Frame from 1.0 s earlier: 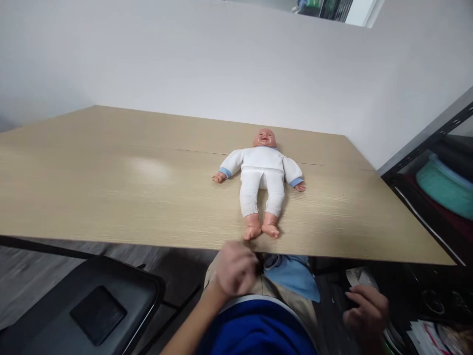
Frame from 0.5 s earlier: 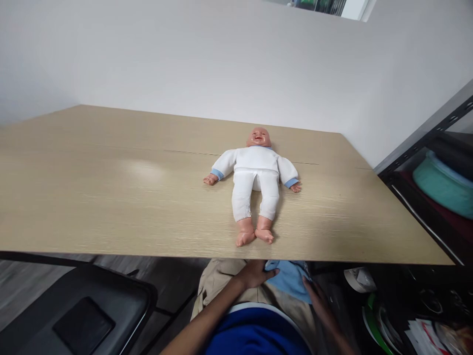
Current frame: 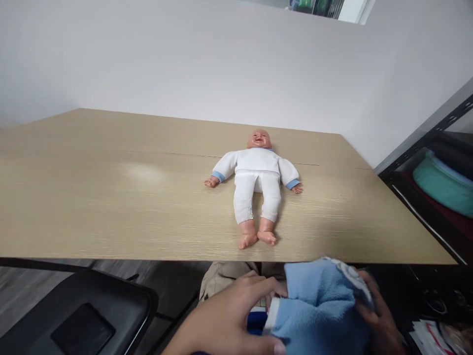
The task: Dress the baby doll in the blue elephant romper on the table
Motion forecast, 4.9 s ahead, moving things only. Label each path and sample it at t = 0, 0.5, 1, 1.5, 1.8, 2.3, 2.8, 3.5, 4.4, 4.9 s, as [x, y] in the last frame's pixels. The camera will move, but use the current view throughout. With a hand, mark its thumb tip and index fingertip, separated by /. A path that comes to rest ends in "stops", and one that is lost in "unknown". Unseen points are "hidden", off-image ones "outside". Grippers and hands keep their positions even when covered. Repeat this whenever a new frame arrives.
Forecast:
blue elephant romper: [319, 308] [274, 208] [266, 172] [264, 158] [269, 155] [260, 151] [264, 151] [255, 156] [261, 165] [257, 157]
left hand: outside/[290, 305] [273, 190]/[278, 170] [268, 145]/[264, 146] [264, 132]/[262, 134] [268, 152]/[267, 147] [260, 127]/[249, 123] [251, 152]/[251, 151] [258, 132]/[262, 138] [257, 153]/[262, 143] [244, 155]/[241, 164]
right hand: [349, 291]/[338, 274] [304, 182]/[305, 172] [279, 171]/[268, 137] [277, 141]/[268, 126] [274, 139]/[278, 135] [279, 157]/[271, 136] [282, 142]/[290, 144] [270, 179]/[263, 172] [271, 167]/[271, 168] [271, 170]/[258, 173]

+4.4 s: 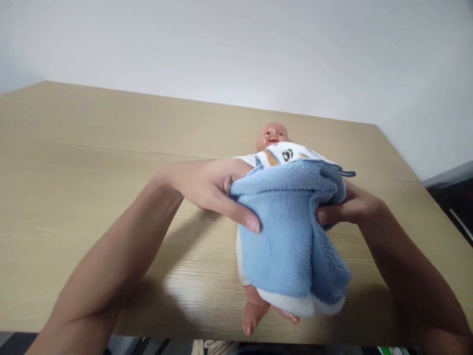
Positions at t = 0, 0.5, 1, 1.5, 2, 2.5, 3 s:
blue elephant romper: [292, 227] [285, 209] [284, 210] [291, 205] [294, 270] [285, 293] [274, 279]
left hand: [286, 203]/[290, 169] [266, 231]/[254, 215] unknown
right hand: [311, 230]/[304, 217] [313, 241]/[281, 221] [317, 247]/[276, 225] [314, 253]/[272, 193] [296, 344]/[277, 281] [287, 304]/[279, 269] [273, 274]/[279, 273]

